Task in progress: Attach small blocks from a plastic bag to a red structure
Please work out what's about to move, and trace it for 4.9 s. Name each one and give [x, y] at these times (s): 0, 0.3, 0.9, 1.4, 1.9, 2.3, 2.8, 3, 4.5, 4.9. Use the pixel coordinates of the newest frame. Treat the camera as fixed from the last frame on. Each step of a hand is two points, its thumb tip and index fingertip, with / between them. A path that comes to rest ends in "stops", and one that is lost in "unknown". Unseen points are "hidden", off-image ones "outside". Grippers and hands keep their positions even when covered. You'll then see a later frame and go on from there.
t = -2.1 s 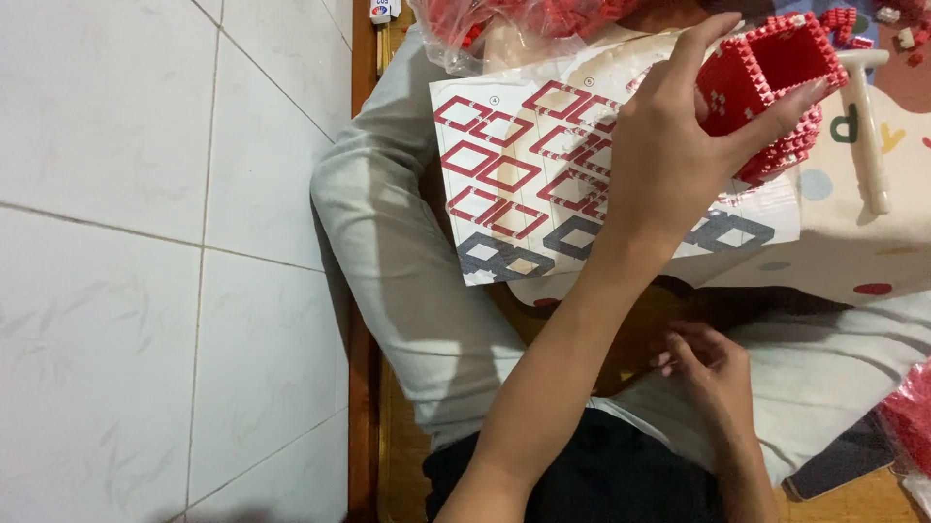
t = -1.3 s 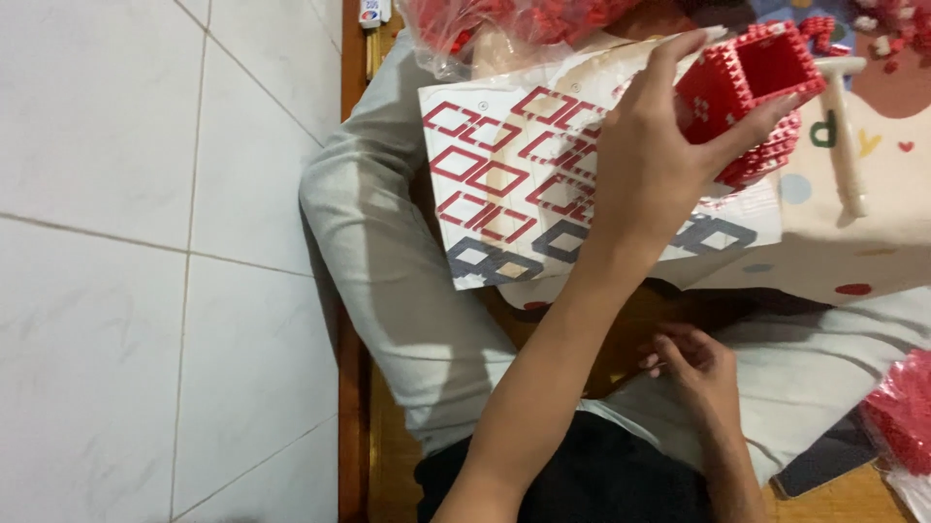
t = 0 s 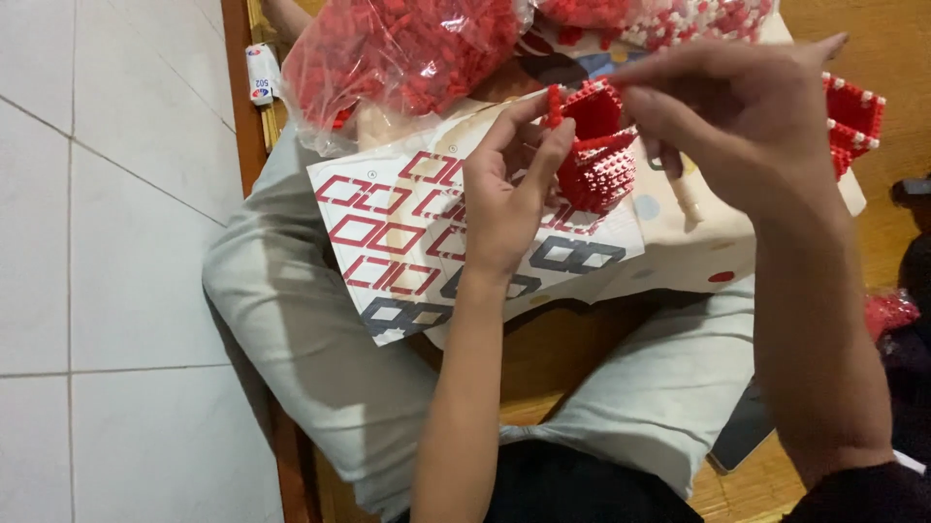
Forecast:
red U-shaped block frame: [556, 110] [565, 114] [570, 119] [572, 122] [572, 124] [572, 128] [587, 139] [588, 185] [560, 185] [556, 198]
left hand: [564, 131]/[560, 98] [571, 134]/[570, 100] [569, 144]/[568, 111] [572, 148]/[569, 111] [572, 149]/[569, 111] [572, 151]/[569, 113] [575, 165]/[576, 124] [564, 161]/[576, 147] [545, 136]/[563, 137] [527, 155]/[522, 158]
right hand: [623, 98]/[615, 84] [604, 84]/[596, 65] [584, 102]/[579, 95] [588, 106]/[580, 98] [586, 104]/[581, 97] [586, 109]/[583, 101] [600, 121]/[613, 112] [618, 126]/[618, 125] [536, 64]/[531, 53] [363, 122]/[368, 120]

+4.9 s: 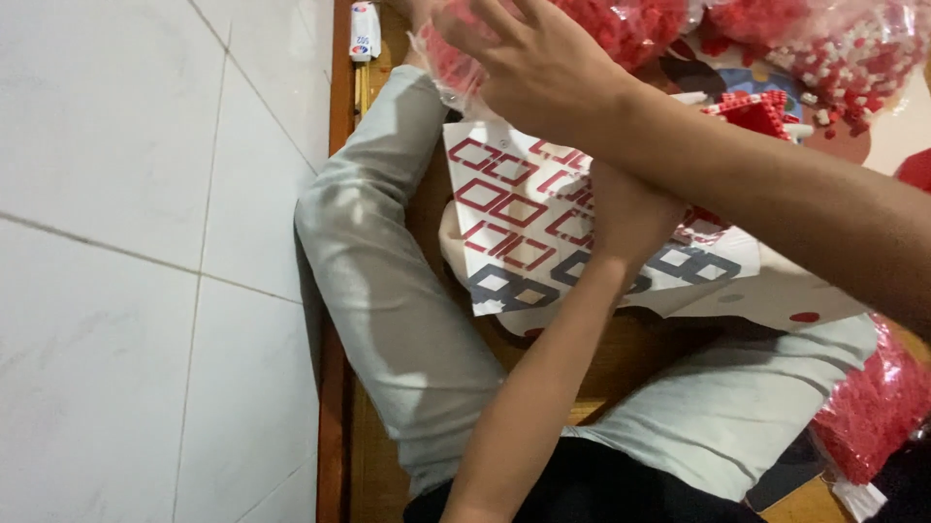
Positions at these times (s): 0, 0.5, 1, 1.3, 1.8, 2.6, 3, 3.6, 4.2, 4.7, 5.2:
red U-shaped block frame: [706, 192] [699, 208] [701, 208] [701, 207] [705, 207] [716, 206] [716, 208] [717, 206] [698, 196] [687, 182] [684, 183]
small red block: hidden hidden hidden hidden hidden hidden hidden hidden [681, 78] [739, 140] [730, 145]
small red block: hidden hidden hidden hidden hidden hidden [556, 159] [564, 159] [589, 158] hidden hidden
left hand: [684, 145]/[675, 148] [688, 147]/[676, 153] [693, 150]/[676, 161] [694, 152]/[676, 166] [698, 159]/[678, 175] [712, 152]/[694, 182] [723, 158]/[714, 161] [710, 152]/[712, 165] [714, 133]/[719, 140] [716, 121]/[718, 117] [723, 125]/[721, 119]
right hand: [503, 86]/[506, 85] [494, 85]/[488, 72] [493, 93]/[469, 69] [487, 83]/[469, 62] [501, 85]/[484, 78] [523, 75]/[494, 73] [606, 138]/[561, 135] [566, 179]/[576, 159] [668, 113]/[681, 88] [749, 150]/[740, 130] [733, 152]/[737, 138]

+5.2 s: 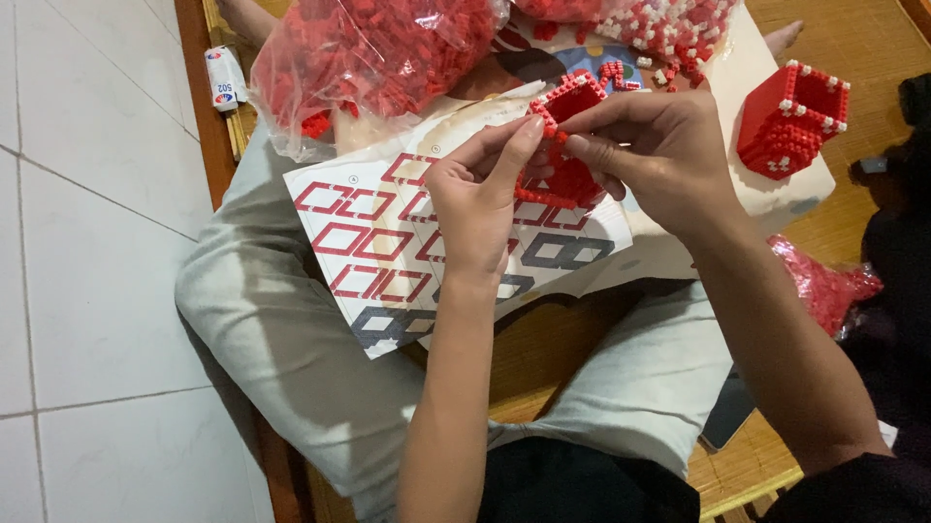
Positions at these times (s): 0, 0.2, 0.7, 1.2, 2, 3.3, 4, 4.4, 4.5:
red U-shaped block frame: [527, 186] [526, 186] [526, 186] [524, 191] [521, 186] [525, 189] [528, 190] [486, 213] [475, 207]
small red block: [560, 138] [558, 137] [558, 134] [553, 133] [550, 131] [546, 123] hidden hidden hidden
left hand: [536, 126]/[539, 117] [536, 125]/[541, 117] [536, 124]/[541, 117] [531, 124]/[536, 118] [523, 128]/[530, 119] [519, 131]/[524, 119] [523, 144]/[511, 119] [477, 148]/[457, 122] [456, 148]/[443, 129]
right hand: [564, 144]/[564, 129] [562, 143]/[563, 132] [563, 141]/[564, 130] [559, 141]/[563, 132] [560, 135]/[562, 130] [559, 128]/[574, 128] [568, 116]/[569, 113] [454, 138]/[449, 134] [459, 144]/[448, 144]

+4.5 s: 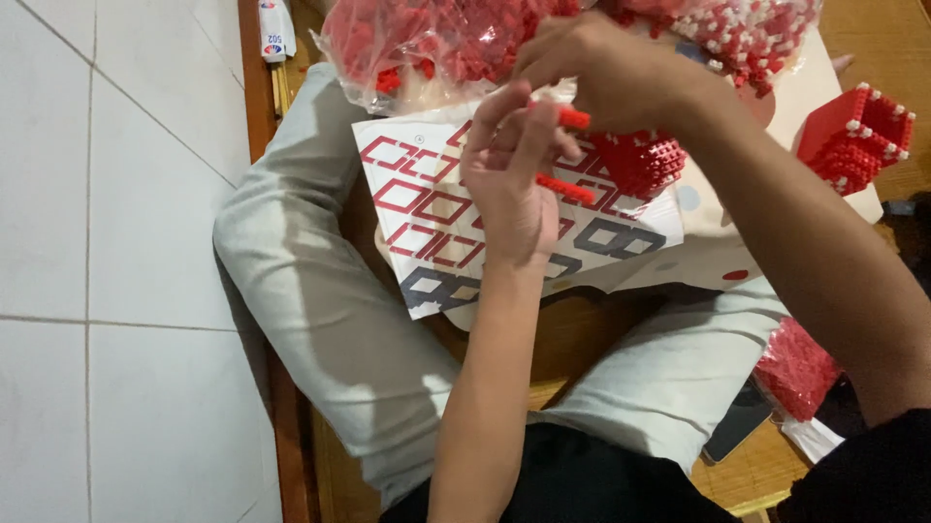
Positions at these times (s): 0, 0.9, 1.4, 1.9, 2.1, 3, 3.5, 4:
red U-shaped block frame: [553, 177] [588, 157] [601, 166] [606, 168] [603, 179] [603, 175] [600, 183] [594, 183]
small red block: hidden [590, 19] [635, 116] [643, 119] [640, 121] [640, 133] stops
left hand: [549, 114]/[535, 94] [580, 104]/[566, 79] [605, 102]/[590, 94] [631, 112]/[614, 76] [633, 117]/[609, 76] [637, 119]/[601, 68] [635, 121]/[601, 71] [629, 120]/[586, 68]
right hand: [531, 118]/[521, 116] [608, 52]/[598, 47] [646, 117]/[640, 103] [650, 120]/[643, 106] [648, 124]/[643, 107] [646, 133]/[649, 121] [647, 128]/[645, 123] [653, 133]/[655, 123]

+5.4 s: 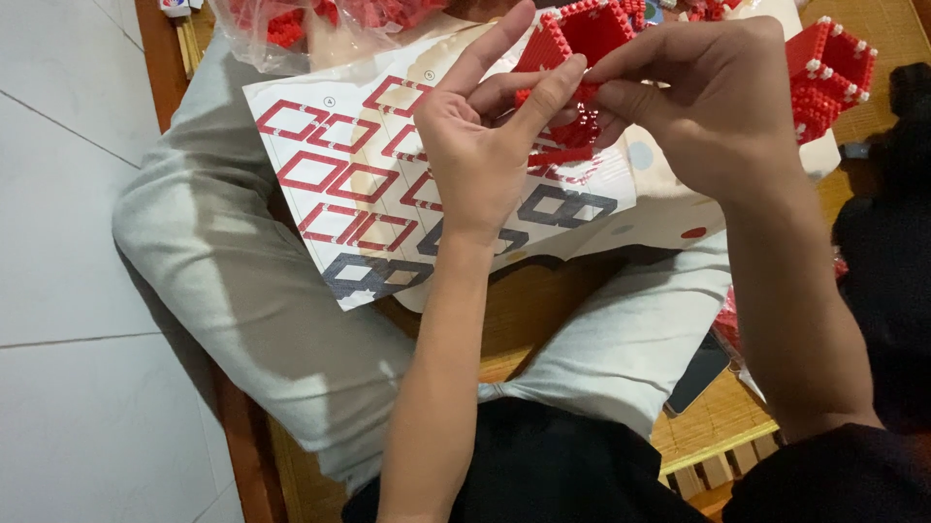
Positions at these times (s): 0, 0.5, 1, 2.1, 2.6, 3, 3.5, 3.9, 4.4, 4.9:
left hand: [562, 75]/[548, 39] [575, 78]/[530, 8] [558, 76]/[523, 13] [568, 79]/[541, 33] [573, 81]/[536, 21] [570, 81]/[531, 17] [575, 80]/[536, 20] [579, 78]/[543, 21] stops
right hand: [595, 88]/[595, 78] [585, 92]/[577, 91] [597, 96]/[597, 76] [598, 92]/[592, 83] stops

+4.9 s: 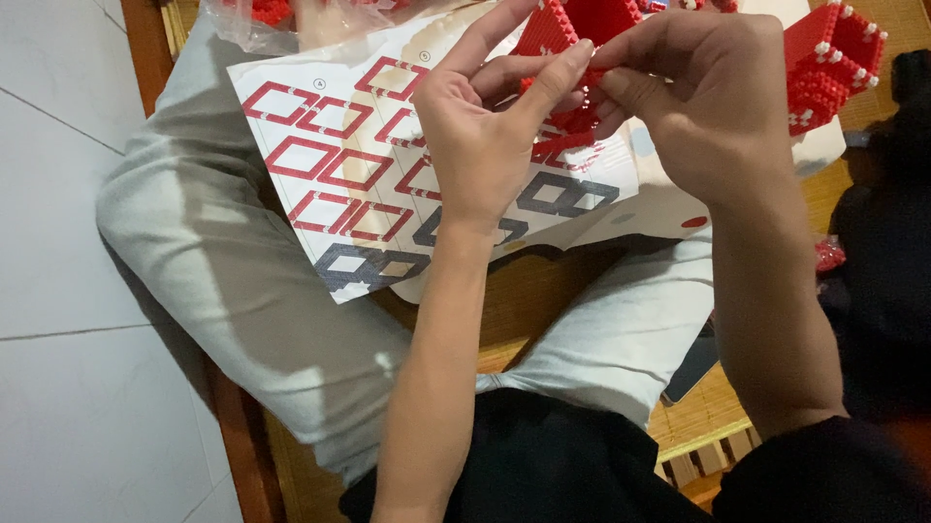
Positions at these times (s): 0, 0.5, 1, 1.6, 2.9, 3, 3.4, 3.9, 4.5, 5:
left hand: [581, 57]/[546, 3] [581, 56]/outside [578, 60]/outside [574, 59]/outside [592, 66]/outside [593, 66]/[557, 13] [591, 61]/outside [591, 74]/[542, 6] [592, 81]/outside [603, 83]/[579, 10]
right hand: [598, 77]/[595, 67] [603, 80]/[596, 68] [601, 83]/[597, 69] [600, 81]/[596, 71] [609, 89]/[591, 80] [611, 91]/[592, 80] [601, 87]/[587, 81] [610, 83]/[619, 65] [621, 81]/[630, 74] [623, 97]/[643, 94]

